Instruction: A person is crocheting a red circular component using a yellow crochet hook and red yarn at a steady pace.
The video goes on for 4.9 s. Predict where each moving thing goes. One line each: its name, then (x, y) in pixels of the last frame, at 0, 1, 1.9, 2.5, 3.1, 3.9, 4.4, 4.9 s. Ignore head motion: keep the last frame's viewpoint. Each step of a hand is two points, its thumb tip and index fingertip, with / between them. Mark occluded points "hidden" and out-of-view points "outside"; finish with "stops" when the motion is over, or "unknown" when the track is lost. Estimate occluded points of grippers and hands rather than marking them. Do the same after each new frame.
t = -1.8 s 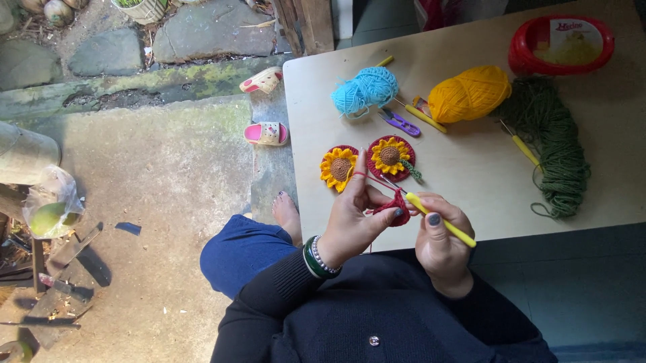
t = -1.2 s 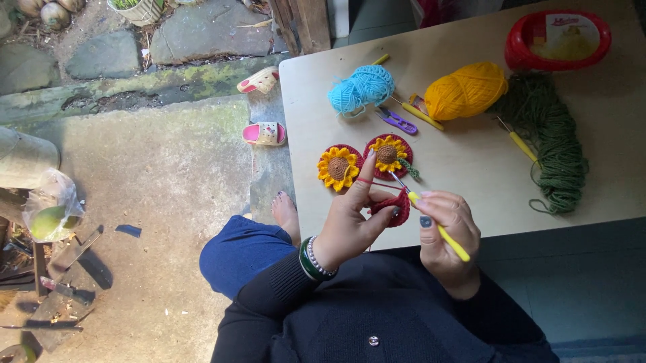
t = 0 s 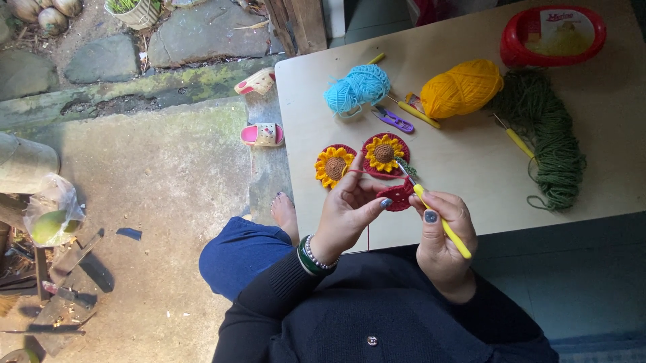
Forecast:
yellow-handled crochet hook: (434, 211) (410, 207) (447, 205) (396, 229) (420, 236) (425, 208) (419, 194) (415, 190)
red crocheted circle in progress: (396, 198) (386, 206) (383, 222) (384, 205) (378, 195) (382, 204) (377, 197) (374, 196)
left hand: (391, 202)/(365, 150) (386, 210)/(367, 152) (380, 222)/(393, 176) (380, 213)/(379, 162) (365, 191)/(376, 168) (391, 209)/(393, 185) (392, 208)/(384, 160) (386, 201)/(384, 165)
right hand: (429, 212)/(426, 196) (399, 209)/(396, 196) (455, 206)/(435, 209) (390, 234)/(379, 227) (418, 244)/(401, 239) (433, 207)/(417, 199) (427, 192)/(413, 183) (427, 185)/(409, 181)

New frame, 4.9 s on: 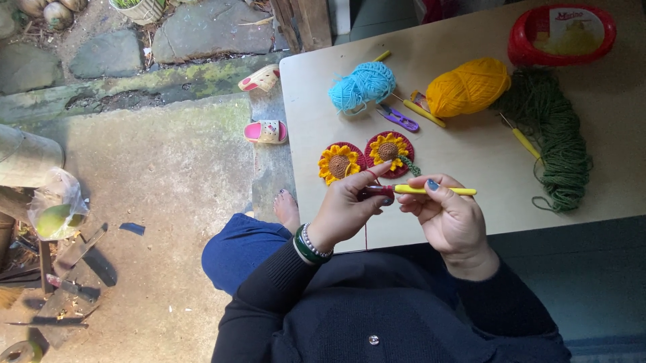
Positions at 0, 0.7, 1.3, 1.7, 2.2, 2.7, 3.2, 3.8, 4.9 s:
yellow-handled crochet hook: (420, 190) (416, 187) (416, 191) (412, 195) (444, 218) (454, 223) (428, 192) (413, 199) (447, 221)
red crocheted circle in progress: (378, 195) (382, 194) (379, 191) (378, 189) (378, 204) (376, 208) (381, 197) (376, 194) (383, 210)
left hand: (390, 200)/(389, 164) (385, 191)/(372, 144) (384, 190)/(367, 145) (384, 186)/(364, 143) (386, 210)/(377, 159) (380, 217)/(388, 171) (394, 201)/(392, 168) (387, 196)/(365, 149) (395, 218)/(383, 161)
right hand: (432, 185)/(414, 180) (431, 184)/(415, 178) (425, 186)/(411, 177) (418, 195)/(409, 185) (436, 228)/(428, 219) (453, 234)/(436, 227) (441, 192)/(426, 184) (420, 204)/(410, 190) (448, 226)/(434, 217)

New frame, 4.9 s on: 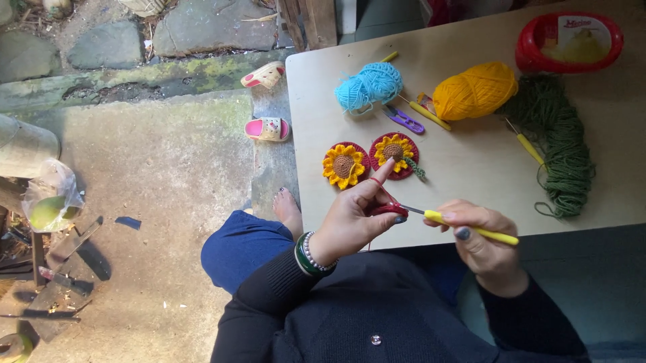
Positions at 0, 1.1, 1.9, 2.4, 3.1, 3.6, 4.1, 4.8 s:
yellow-handled crochet hook: (456, 224) (463, 231) (441, 222) (456, 235) (465, 256) (437, 217) (437, 209) (445, 215)
red crocheted circle in progress: (390, 211) (391, 214) (397, 216) (392, 218) (382, 227) (399, 211) (395, 214) (402, 209)
left hand: (402, 219)/(392, 162) (400, 226)/(408, 183) (410, 228)/(405, 166) (401, 236)/(408, 171) (372, 239)/(398, 233) (409, 221)/(402, 156) (411, 221)/(399, 161) (412, 215)/(403, 161)
right hand: (457, 228)/(442, 219) (461, 242)/(449, 235) (444, 229)/(433, 219) (448, 244)/(442, 242) (470, 265)/(448, 260) (443, 220)/(431, 211) (448, 209)/(436, 204) (442, 217)/(437, 203)

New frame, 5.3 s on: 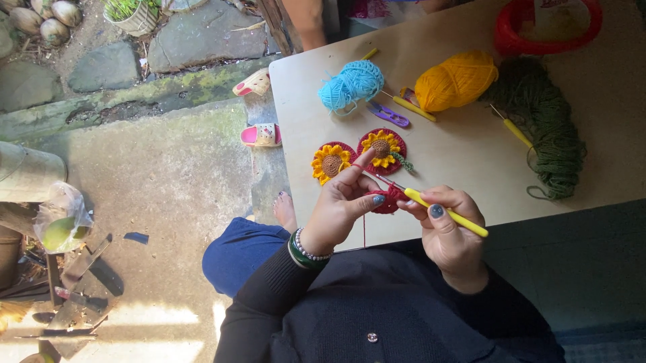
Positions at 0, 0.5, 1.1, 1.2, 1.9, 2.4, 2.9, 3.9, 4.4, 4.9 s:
yellow-handled crochet hook: (431, 206) (418, 195) (413, 184) (413, 182) (423, 188) (420, 198) (406, 210) (433, 198) (443, 205) (420, 227)
red crocheted circle in progress: (388, 200) (376, 202) (373, 208) (375, 208) (377, 198) (374, 196) (376, 193) (382, 217) (378, 213) (376, 201)
left hand: (389, 201)/(375, 151) (373, 197)/(362, 149) (374, 193)/(369, 141) (367, 197)/(359, 146) (374, 200)/(366, 148) (371, 200)/(361, 144) (374, 200)/(358, 144) (378, 217)/(393, 175) (383, 214)/(368, 219) (376, 202)/(379, 161)
right hand: (435, 208)/(427, 198) (421, 194)/(409, 188) (417, 183)/(403, 178) (417, 180)/(403, 177) (427, 186)/(414, 175) (419, 194)/(409, 187) (406, 218)/(396, 204) (441, 201)/(424, 200) (444, 211)/(427, 210) (407, 228)/(398, 219)

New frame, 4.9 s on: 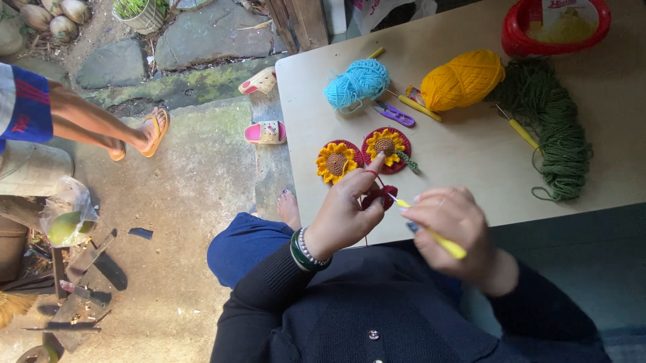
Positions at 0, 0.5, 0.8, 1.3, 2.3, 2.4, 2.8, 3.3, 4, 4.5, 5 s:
yellow-handled crochet hook: (426, 225) (407, 222) (429, 231) (432, 195) (420, 185) (416, 185) (425, 182) (409, 177) (426, 179) (458, 160) (427, 184)
red crocheted circle in progress: (382, 199) (375, 196) (378, 190) (372, 195) (371, 190) (368, 190) (366, 189) (368, 183) (366, 174) (402, 154) (384, 186)
left hand: (381, 200)/(385, 159) (372, 197)/(383, 155) (370, 188)/(383, 162) (389, 205)/(393, 175) (392, 198)/(390, 182) (389, 196)/(384, 182) (379, 186)/(361, 142) (380, 184)/(358, 137) (382, 182)/(376, 135) (383, 186)/(387, 134) (390, 192)/(390, 159)
right hand: (412, 226)/(403, 217) (402, 227)/(388, 219) (417, 237)/(409, 228) (448, 191)/(431, 188) (429, 180)/(413, 176) (425, 182)/(410, 176) (436, 179)/(421, 174) (420, 173)/(408, 165) (436, 173)/(423, 167) (473, 160)/(464, 150) (437, 183)/(423, 176)

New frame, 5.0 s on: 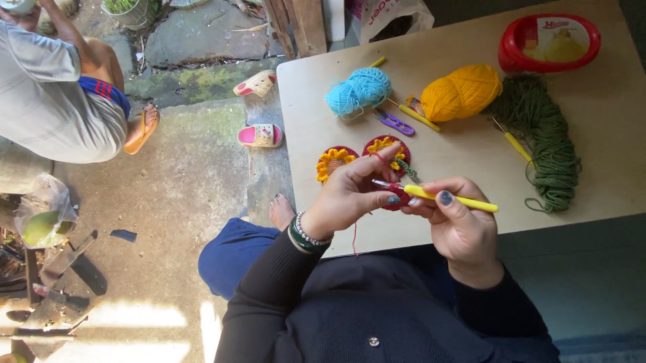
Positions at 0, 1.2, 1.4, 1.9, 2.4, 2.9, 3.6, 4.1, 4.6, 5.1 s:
yellow-handled crochet hook: (435, 196) (419, 197) (419, 198) (411, 196) (448, 216) (454, 232) (431, 209) (443, 193) (453, 195) (454, 196)
red crocheted circle in progress: (394, 197) (381, 202) (378, 193) (380, 190) (383, 212) (383, 222) (393, 204) (400, 211) (409, 215) (404, 199)
left hand: (401, 202)/(401, 170) (393, 204)/(380, 151) (386, 192)/(365, 144) (390, 188)/(362, 138) (394, 219)/(379, 154) (394, 225)/(388, 159) (403, 207)/(392, 186) (388, 230)/(403, 195) (407, 239)/(419, 164) (415, 218)/(411, 168)
right hand: (445, 195)/(431, 188) (419, 198)/(413, 187) (418, 194)/(406, 186) (412, 198)/(403, 180) (438, 222)/(429, 213) (443, 239)/(430, 230) (438, 210)/(421, 204) (449, 189)/(431, 183) (462, 191)/(443, 183) (456, 194)/(438, 184)

